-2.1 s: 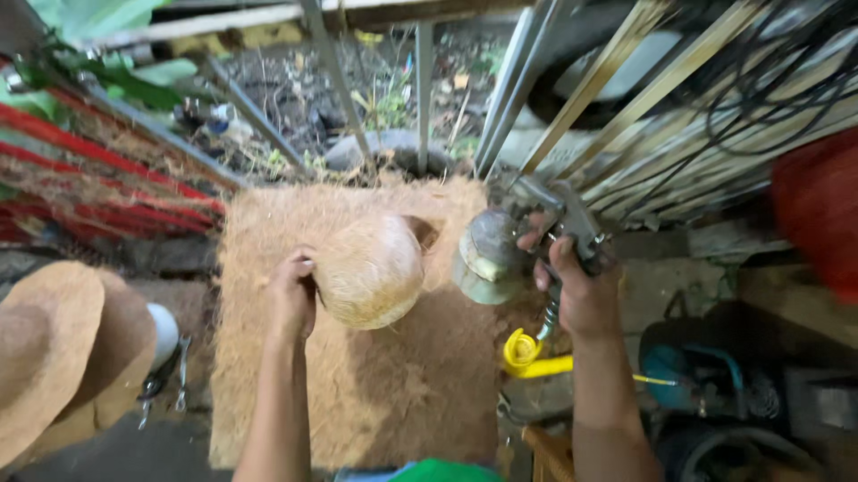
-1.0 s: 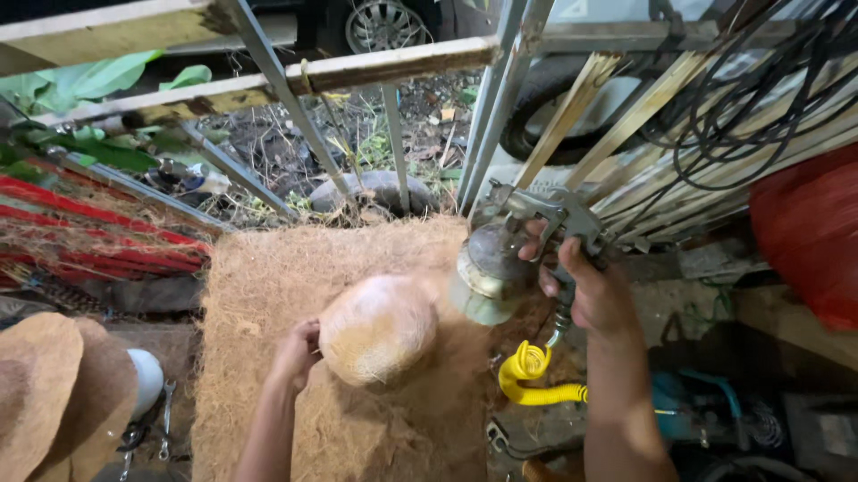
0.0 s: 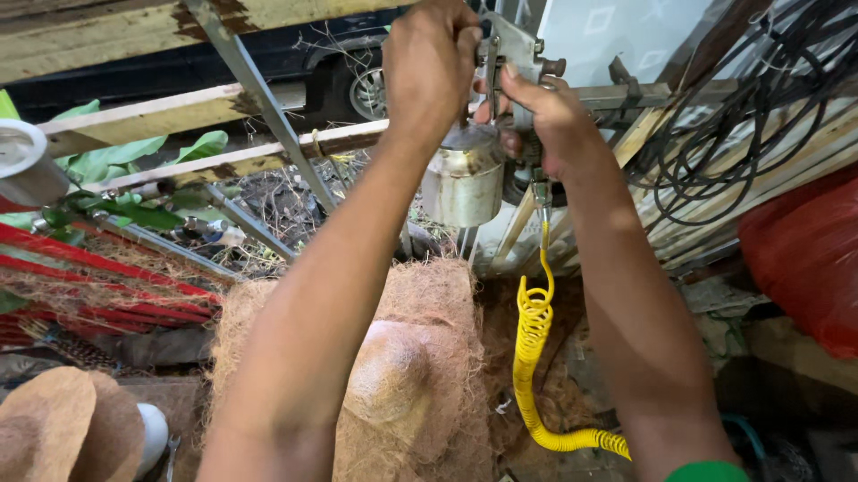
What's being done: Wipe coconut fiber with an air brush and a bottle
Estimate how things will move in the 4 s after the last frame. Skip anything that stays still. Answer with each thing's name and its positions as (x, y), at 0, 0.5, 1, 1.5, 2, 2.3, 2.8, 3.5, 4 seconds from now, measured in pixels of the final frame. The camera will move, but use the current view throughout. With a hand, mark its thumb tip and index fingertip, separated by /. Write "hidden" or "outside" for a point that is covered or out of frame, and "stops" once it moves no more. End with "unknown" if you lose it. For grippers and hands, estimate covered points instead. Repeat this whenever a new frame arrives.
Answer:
coconut fiber cap: (391, 375) (391, 375) (391, 375) (391, 375) (391, 375) (391, 375) (425, 220) (409, 314) (424, 255)
metal air spray gun with canister: (493, 131) (510, 135) (523, 130) (531, 126) (742, 54) (742, 54) (742, 54) hidden hidden
left hand: (472, 28)/(473, 35) (493, 36)/(501, 43) (516, 37)/(528, 23) (504, 56)/(523, 3) (486, 104)/(483, 57) (371, 216)/(375, 213) (393, 198)/(391, 173) (400, 175)/(383, 125) (400, 145)/(371, 93)
right hand: (502, 69)/(482, 104) (508, 101)/(502, 117) (516, 103)/(518, 96) (519, 111)/(520, 102) (725, 148)/(709, 166) (498, 246)/(498, 232) (520, 211)/(515, 193) (527, 176)/(524, 167) (512, 157)/(524, 117)

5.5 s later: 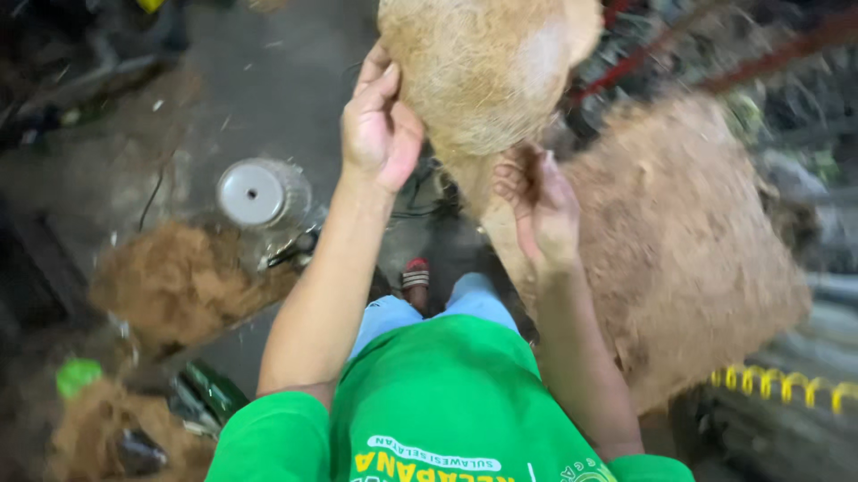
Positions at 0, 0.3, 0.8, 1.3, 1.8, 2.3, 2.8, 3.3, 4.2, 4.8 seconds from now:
coconut fiber cap: (475, 83) (512, 100) (537, 109) (536, 73) (480, 164) (484, 189) (510, 219) (482, 214) (501, 80) (549, 22)
left hand: (394, 72)/(388, 47) (407, 76)/(401, 48) (395, 81)/(391, 54) (381, 67)/(389, 32) (358, 144)/(362, 123) (384, 180)/(386, 161) (422, 197)/(423, 178) (411, 188)/(404, 178) (431, 13)/(444, 13) (421, 101)/(433, 65)
right hand: (546, 157)/(519, 146) (580, 180)/(556, 154) (578, 232)/(591, 204) (571, 305)/(595, 305) (577, 222)/(564, 192) (570, 213)/(543, 185) (584, 240)/(556, 228) (553, 228)/(522, 227) (575, 154)/(542, 152) (574, 166)/(590, 143)

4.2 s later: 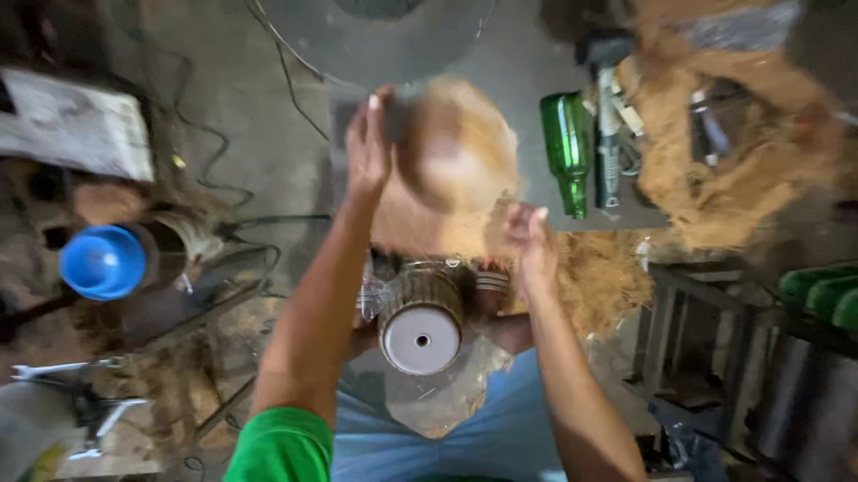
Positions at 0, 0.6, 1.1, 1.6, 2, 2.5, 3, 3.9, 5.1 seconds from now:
coconut fiber cap: (446, 167) (468, 150) (464, 164) (462, 197) (455, 181) stops
black hair dryer: hidden hidden hidden (377, 354) (385, 325) (522, 404) outside (696, 423) (648, 366)
left hand: (377, 102)/(393, 92) (370, 199)/(373, 170) (364, 199)/(367, 179) (358, 207)/(368, 178) (377, 337)/(370, 306) (379, 439)/(374, 385) (463, 387)/(466, 362) (458, 322)/(449, 303) (456, 282)/(463, 268)
right hand: (543, 208)/(513, 205) (530, 242)/(543, 219) (539, 240)/(547, 226) (426, 346)/(423, 340) (420, 337)/(401, 319) (492, 432)/(486, 417) outside/(574, 439) (608, 416)/(609, 385) (573, 378)/(580, 359)

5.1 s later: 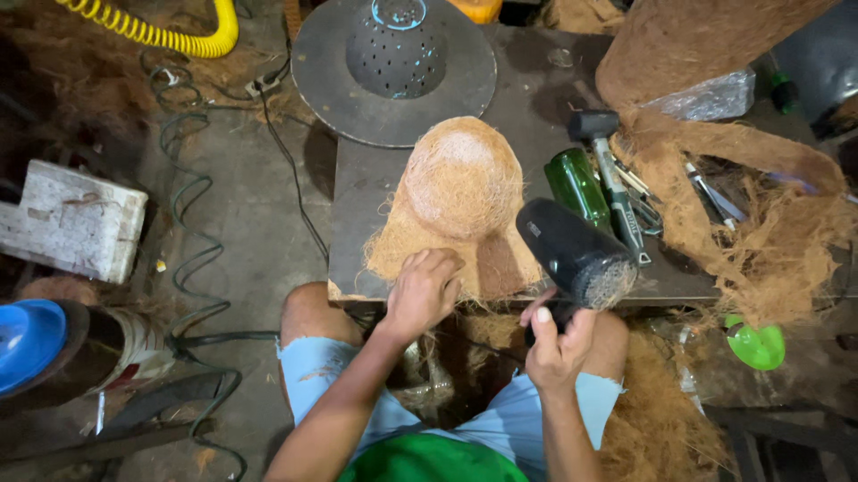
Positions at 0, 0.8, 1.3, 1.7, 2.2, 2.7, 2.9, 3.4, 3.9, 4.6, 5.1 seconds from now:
black hair dryer: (574, 257) (548, 263) (521, 259) (527, 247) (566, 229) (536, 229) (499, 233) (453, 243) (454, 241) (433, 242) (491, 191)
right hand: (541, 308)/(545, 299) (525, 317)/(526, 308) (507, 315)/(515, 298) (508, 302)/(522, 293) (536, 286)/(545, 272) (521, 291)/(527, 274) (500, 295)/(510, 271) (465, 296)/(478, 261) (470, 294)/(480, 257) (453, 293)/(460, 255) (496, 257)/(510, 223)

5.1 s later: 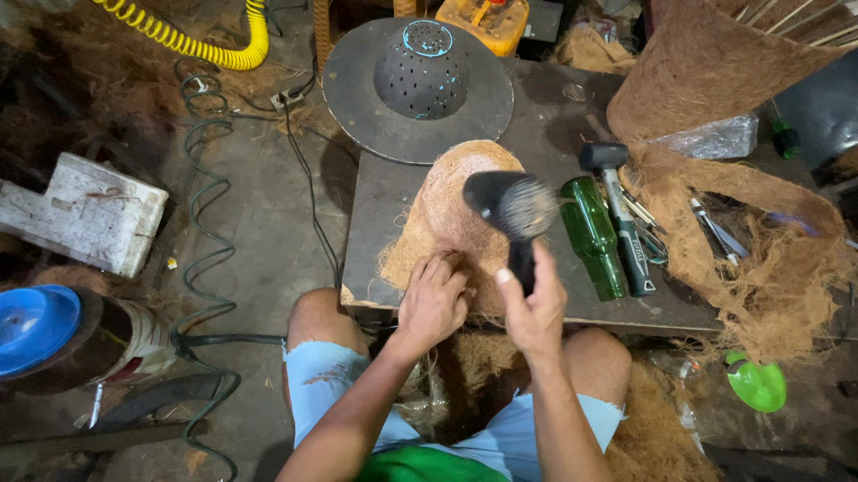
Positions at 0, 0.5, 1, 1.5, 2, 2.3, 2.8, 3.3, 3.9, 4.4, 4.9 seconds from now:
black hair dryer: (511, 208) (556, 180) (554, 179) (536, 180) (549, 179) (556, 179) (535, 178) (541, 169) (512, 164) (472, 176) (445, 235)
right hand: (510, 272)/(525, 240) (538, 245)/(551, 223) (537, 241)/(549, 221) (525, 246)/(536, 224) (532, 246)/(545, 222) (533, 245)/(546, 222) (521, 244)/(537, 218) (523, 234)/(540, 209) (503, 230)/(519, 203) (474, 243)/(488, 209) (459, 291)/(466, 252)

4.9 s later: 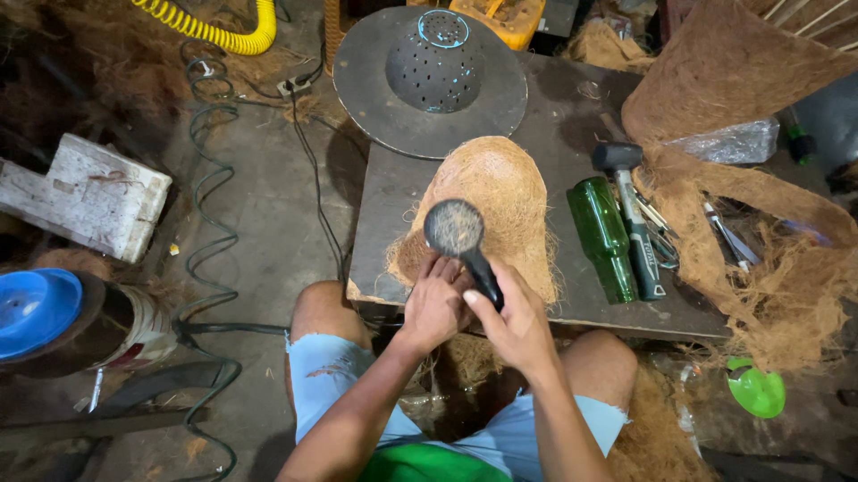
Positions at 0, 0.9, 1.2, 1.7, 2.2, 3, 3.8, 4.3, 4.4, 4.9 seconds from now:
coconut fiber cap: (483, 214) (483, 214) (483, 214) (483, 214) (483, 214) (444, 226) stops
black hair dryer: (457, 233) (550, 250) (573, 273) (599, 255) (614, 256) (580, 263) (585, 285) stops
left hand: (476, 300)/(472, 280) (478, 289)/(478, 273) (483, 289)/(481, 271) (485, 293)/(488, 278) (513, 315)/(525, 303) (485, 278)/(431, 185) (481, 278)/(443, 178) (477, 281)/(440, 192) (476, 282)/(440, 193) (476, 279)/(446, 198)
right hand: (470, 290)/(478, 251) (546, 312)/(557, 286) (557, 331)/(570, 306) (582, 312)/(593, 290) (591, 312)/(601, 293) (569, 324)/(576, 299) (571, 347)/(575, 326) (571, 349)/(578, 324) (570, 351)/(575, 327) (569, 352)/(572, 332)

